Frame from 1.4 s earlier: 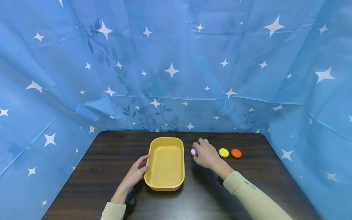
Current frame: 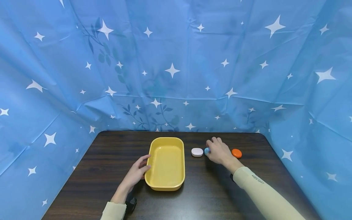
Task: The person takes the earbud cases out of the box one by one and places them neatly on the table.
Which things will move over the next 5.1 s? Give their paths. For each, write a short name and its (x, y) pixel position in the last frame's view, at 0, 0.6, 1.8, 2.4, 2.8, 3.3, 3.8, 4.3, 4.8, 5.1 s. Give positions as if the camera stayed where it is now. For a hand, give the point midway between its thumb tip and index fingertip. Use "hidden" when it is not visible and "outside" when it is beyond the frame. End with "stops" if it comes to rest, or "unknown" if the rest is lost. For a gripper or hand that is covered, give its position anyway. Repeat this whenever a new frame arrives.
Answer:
purple earbud case: (210, 150) (217, 148) (231, 148) (238, 149) (241, 149) (245, 152) stops
right hand: (211, 151) (219, 148) (233, 149) (239, 150) (243, 151) (247, 154) (248, 155) (247, 154) (247, 153) (244, 153)

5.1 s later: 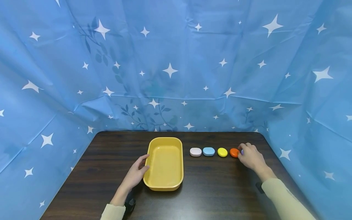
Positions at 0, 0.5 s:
purple earbud case: (243, 152) (236, 151)

